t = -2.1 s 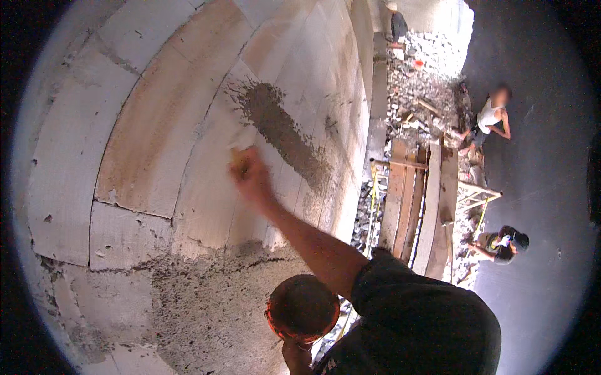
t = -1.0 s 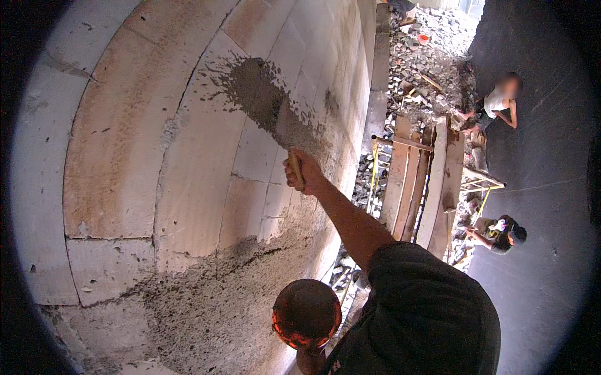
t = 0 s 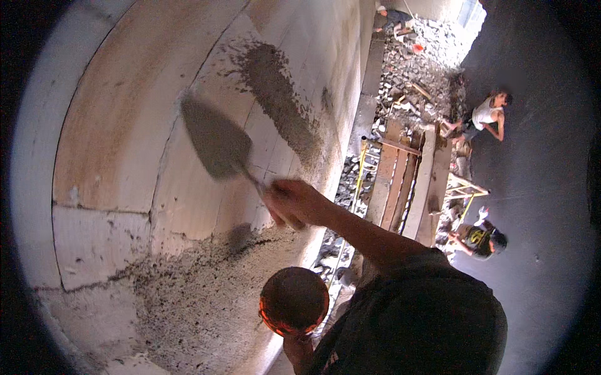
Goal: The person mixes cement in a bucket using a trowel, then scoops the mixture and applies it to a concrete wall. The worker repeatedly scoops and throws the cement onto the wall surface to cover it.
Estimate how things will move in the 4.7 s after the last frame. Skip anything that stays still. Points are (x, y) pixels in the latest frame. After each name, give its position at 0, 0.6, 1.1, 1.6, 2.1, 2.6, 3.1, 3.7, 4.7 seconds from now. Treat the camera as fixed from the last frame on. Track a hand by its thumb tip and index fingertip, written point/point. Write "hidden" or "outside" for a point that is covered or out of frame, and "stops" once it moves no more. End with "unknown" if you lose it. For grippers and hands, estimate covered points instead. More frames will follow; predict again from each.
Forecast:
orange cement bucket: (294, 302) (296, 275) (294, 272) (295, 285) (306, 249) (322, 223) (320, 226) (318, 204) (327, 165)
wooden-handled trowel: (228, 153) (303, 275) (321, 238) (334, 66) (317, 238) (331, 221) (398, 97) (327, 135) (389, 58)
left hand: (302, 329)/(304, 329) (290, 304)/(289, 300) (284, 301)/(286, 296) (299, 316)/(296, 315) (301, 284)/(299, 282) (306, 254)/(304, 250) (308, 256)/(309, 256) (313, 238)/(309, 236) (323, 199)/(318, 196)
right hand: (270, 196)/(274, 206) (324, 277)/(330, 272) (352, 260)/(351, 267) (319, 92)/(324, 92) (348, 233)/(351, 230) (361, 228)/(370, 238) (385, 128)/(386, 132) (360, 147)/(366, 147) (392, 86)/(391, 92)

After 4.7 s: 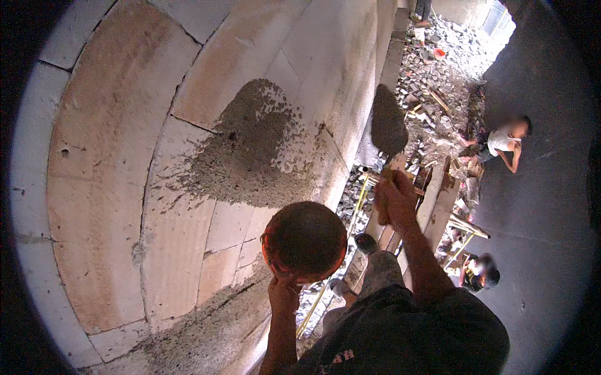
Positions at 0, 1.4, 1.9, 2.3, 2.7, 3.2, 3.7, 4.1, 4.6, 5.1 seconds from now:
orange cement bucket: (303, 242) (281, 273) (282, 288) (285, 285) (281, 276) (288, 266) (293, 274) (296, 263) (298, 259) (290, 243)
wooden-handled trowel: (389, 134) (301, 257) (316, 107) (283, 264) (294, 271) (363, 177) (224, 57) (312, 242) (303, 271) (379, 139)
left hand: (293, 280)/(290, 272) (269, 302)/(265, 294) (281, 322)/(277, 316) (278, 315)/(275, 312) (266, 303)/(265, 299) (275, 299)/(274, 292) (286, 305)/(282, 300) (278, 293)/(277, 290) (274, 281)/(274, 279) (279, 279)/(274, 270)
right hand: (384, 178)/(381, 184) (328, 282)/(330, 286) (287, 147)/(296, 145) (312, 281)/(313, 269) (316, 281)/(324, 283) (373, 223)/(369, 223) (232, 150)/(240, 143) (335, 249)/(344, 242) (328, 272)/(342, 279) (380, 177)/(382, 190)

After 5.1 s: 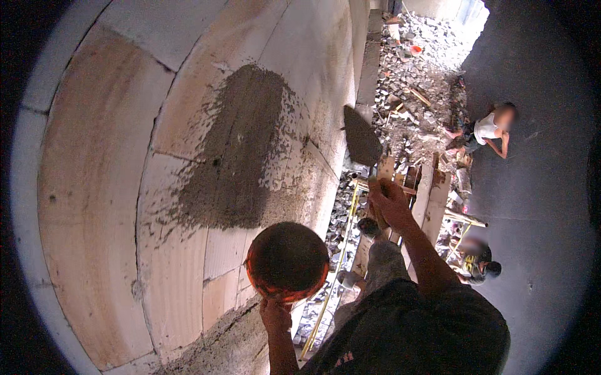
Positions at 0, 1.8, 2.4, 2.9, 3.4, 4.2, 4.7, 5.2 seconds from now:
orange cement bucket: (287, 262) (326, 191) (308, 247) (323, 207) (336, 198) (312, 269) (323, 225) (326, 215)
wooden-handled trowel: (364, 148) (380, 138) (284, 157) (331, 196) (346, 192) (286, 120) (332, 208) (335, 226)
left hand: (281, 298)/(275, 290) (320, 222)/(314, 216) (299, 275)/(295, 271) (305, 231)/(303, 233) (322, 224)/(319, 219) (308, 285)/(307, 287) (310, 249)/(307, 250) (309, 238)/(307, 239)
right hand: (370, 186)/(373, 199) (396, 172)/(395, 175) (322, 191)/(327, 187) (349, 200)/(351, 197) (380, 200)/(381, 206) (290, 166)/(294, 162) (352, 210)/(356, 207) (362, 227)/(367, 225)

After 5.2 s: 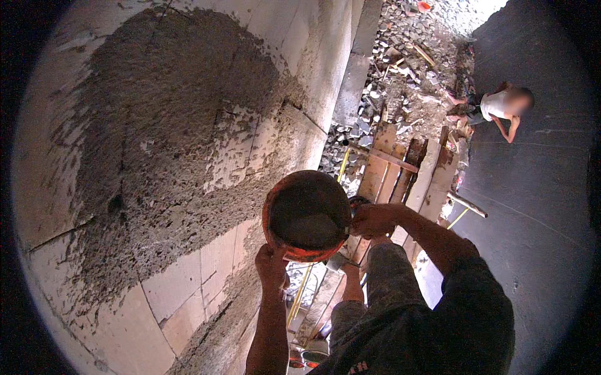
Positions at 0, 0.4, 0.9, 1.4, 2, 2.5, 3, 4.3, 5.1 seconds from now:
orange cement bucket: (306, 216) (287, 241) (281, 295) (282, 277) (280, 279) (310, 224) (292, 272) (303, 232) (279, 298)
wooden-handled trowel: (317, 231) (385, 142) (191, 98) (286, 271) (296, 278) (335, 223) (279, 163) (327, 234) (270, 286)
left hand: (283, 248)/(281, 248) (282, 277)/(274, 271) (283, 321)/(278, 316) (263, 303)/(261, 302) (257, 294)/(255, 297) (293, 256)/(294, 254) (293, 295)/(289, 293) (287, 262)/(287, 261) (268, 320)/(266, 318)
right hand: (353, 237)/(359, 231) (389, 197)/(388, 190) (206, 209)/(217, 201) (314, 278)/(320, 273) (324, 281)/(333, 279) (364, 253)/(366, 259) (267, 189)/(269, 192) (355, 260)/(355, 262) (298, 306)/(305, 302)

